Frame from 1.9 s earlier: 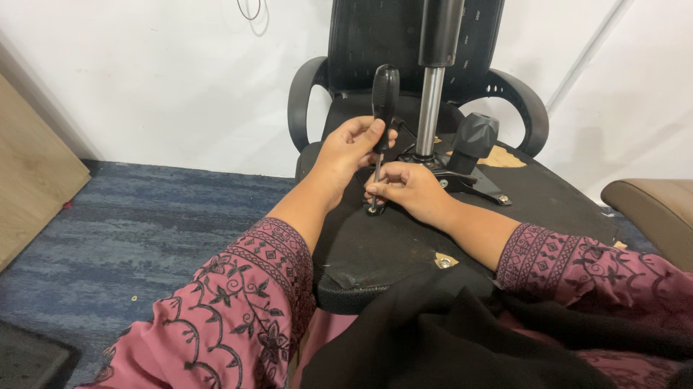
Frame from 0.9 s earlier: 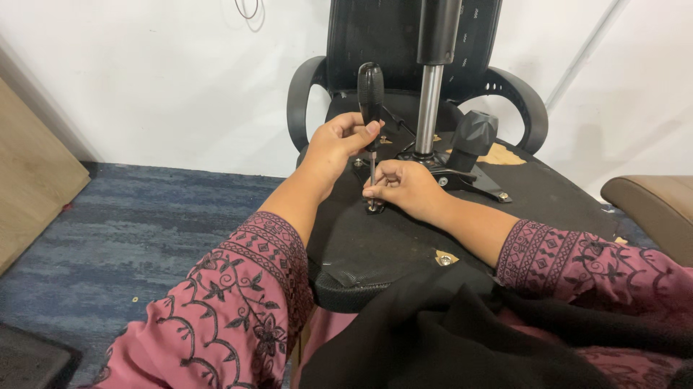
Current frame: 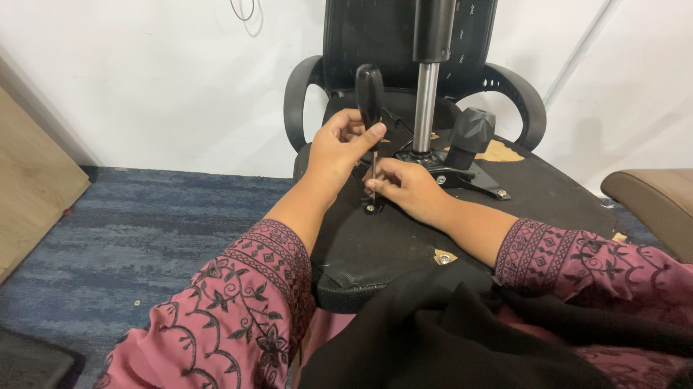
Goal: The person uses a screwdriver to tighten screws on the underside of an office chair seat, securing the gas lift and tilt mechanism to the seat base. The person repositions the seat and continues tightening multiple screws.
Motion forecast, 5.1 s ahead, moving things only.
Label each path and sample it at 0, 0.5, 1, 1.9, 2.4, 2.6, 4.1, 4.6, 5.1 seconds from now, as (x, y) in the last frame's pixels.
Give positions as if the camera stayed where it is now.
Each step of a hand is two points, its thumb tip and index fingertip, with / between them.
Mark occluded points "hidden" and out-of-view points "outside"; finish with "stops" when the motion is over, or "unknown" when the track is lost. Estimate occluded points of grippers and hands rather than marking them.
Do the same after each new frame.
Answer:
black-handled screwdriver: (371, 113) (375, 113) (351, 93) (345, 95) (352, 100) (349, 97) (348, 116) (357, 112) (370, 113)
left hand: (382, 128)/(375, 122) (384, 129)/(379, 122) (360, 104)/(362, 99) (359, 103)/(353, 100) (368, 109)/(359, 107) (363, 108)/(354, 103) (358, 111)/(349, 128) (372, 120)/(368, 105) (378, 128)/(373, 111)
right hand: (371, 183)/(372, 185) (372, 182)/(367, 185) (373, 175)/(368, 177) (400, 141)/(410, 160) (392, 149)/(415, 180) (392, 150)/(416, 181) (358, 211)/(353, 201) (388, 138)/(373, 151) (382, 153)/(379, 142)

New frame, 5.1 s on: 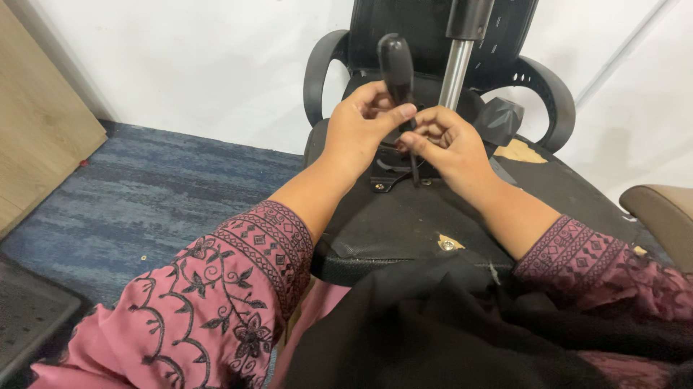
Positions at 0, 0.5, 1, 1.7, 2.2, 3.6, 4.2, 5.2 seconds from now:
black-handled screwdriver: (403, 93) (473, 93) (580, 92) (581, 103) (570, 109) (564, 113) stops
left hand: (409, 109)/(406, 92) (463, 117)/(454, 86) (528, 213)/(513, 197) (509, 182)/(519, 182) (523, 189)/(520, 180) (526, 170)/(533, 166) (522, 169)/(528, 165) (531, 175)/(530, 169)
right hand: (409, 136)/(407, 125) (460, 124)/(451, 110) (575, 109)/(554, 103) (577, 121)/(551, 109) (555, 129)/(549, 120) (552, 132)/(570, 122) (559, 130)/(546, 130) (562, 135)/(552, 116)

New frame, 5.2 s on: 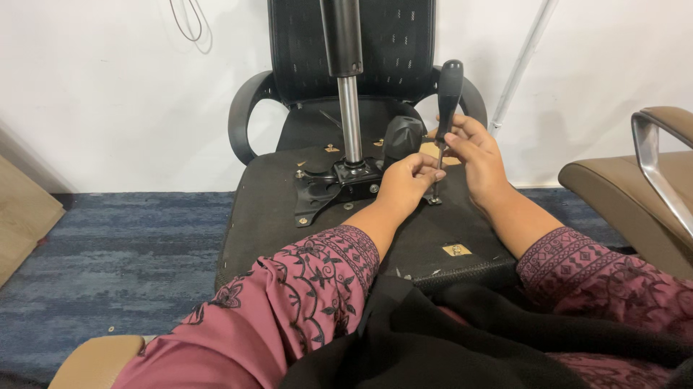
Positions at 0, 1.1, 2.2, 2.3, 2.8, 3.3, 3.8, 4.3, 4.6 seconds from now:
left hand: (442, 174)/(441, 168) (422, 150)/(433, 150) (443, 143)/(440, 138) (435, 141)/(439, 139) (440, 145)/(445, 139) (437, 145)/(442, 143) stops
right hand: (449, 136)/(440, 119) (452, 127)/(450, 126) (455, 127)/(453, 130) (451, 128)/(452, 132) (458, 127)/(447, 136) (455, 128)/(437, 134) (451, 128)/(442, 134) stops

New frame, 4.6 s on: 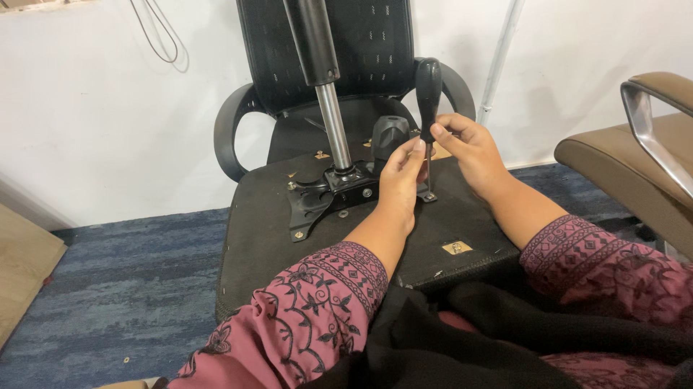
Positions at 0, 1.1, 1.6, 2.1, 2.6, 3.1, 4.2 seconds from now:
black-handled screwdriver: (429, 112) (430, 110) (425, 113) (428, 111) (434, 110) (432, 110) (441, 105)
left hand: (419, 143)/(427, 140) (427, 151)/(432, 147) (429, 153)/(436, 150) (428, 155)/(434, 149) (429, 154)/(437, 151) (430, 158)/(432, 149) (432, 161)/(434, 149)
right hand: (435, 128)/(427, 132) (437, 127)/(425, 133) (431, 132)/(424, 133) (431, 130)/(422, 132) (433, 126)/(425, 125) (436, 128)/(426, 123) (444, 122)/(433, 114)

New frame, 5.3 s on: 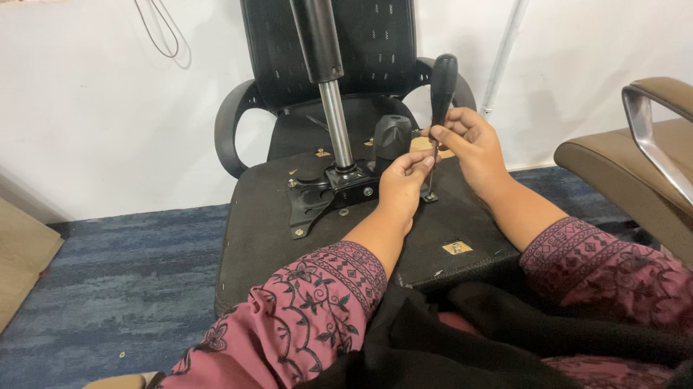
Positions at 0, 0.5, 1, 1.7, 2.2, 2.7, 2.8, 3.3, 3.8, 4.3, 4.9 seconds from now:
black-handled screwdriver: (440, 108) (440, 109) (434, 110) (437, 109) (444, 110) (438, 109) (440, 111) (439, 108) (419, 120) (415, 125) (412, 126)
left hand: (429, 162)/(434, 155) (431, 163)/(435, 155) (431, 163)/(434, 157) (433, 165)/(434, 155) (434, 166)/(436, 158) (433, 165)/(435, 158) (436, 168)/(436, 158) (433, 158)/(435, 148) (414, 159)/(420, 154) (407, 164)/(413, 159) (406, 165)/(412, 160)
right hand: (437, 128)/(436, 119) (443, 128)/(436, 121) (441, 129)/(434, 122) (430, 136)/(427, 122) (435, 130)/(433, 115) (437, 129)/(437, 114) (444, 128)/(433, 119) (433, 134)/(430, 120) (433, 189)/(441, 189) (427, 198)/(429, 195) (429, 198)/(429, 191)

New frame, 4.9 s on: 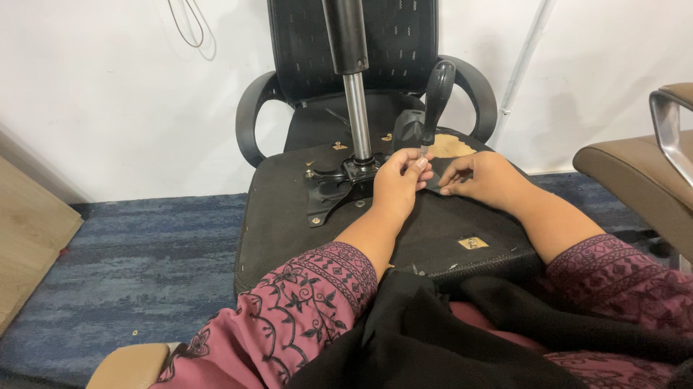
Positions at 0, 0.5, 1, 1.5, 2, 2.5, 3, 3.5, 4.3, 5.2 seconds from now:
right hand: (445, 194)/(445, 188) (449, 172)/(442, 172) (453, 193)/(448, 191) (453, 192)/(445, 190) (444, 197)/(451, 194) (445, 192)/(446, 192) (442, 191)/(448, 192) (447, 197)/(443, 190) (444, 193)/(449, 194) (452, 179)/(451, 180)

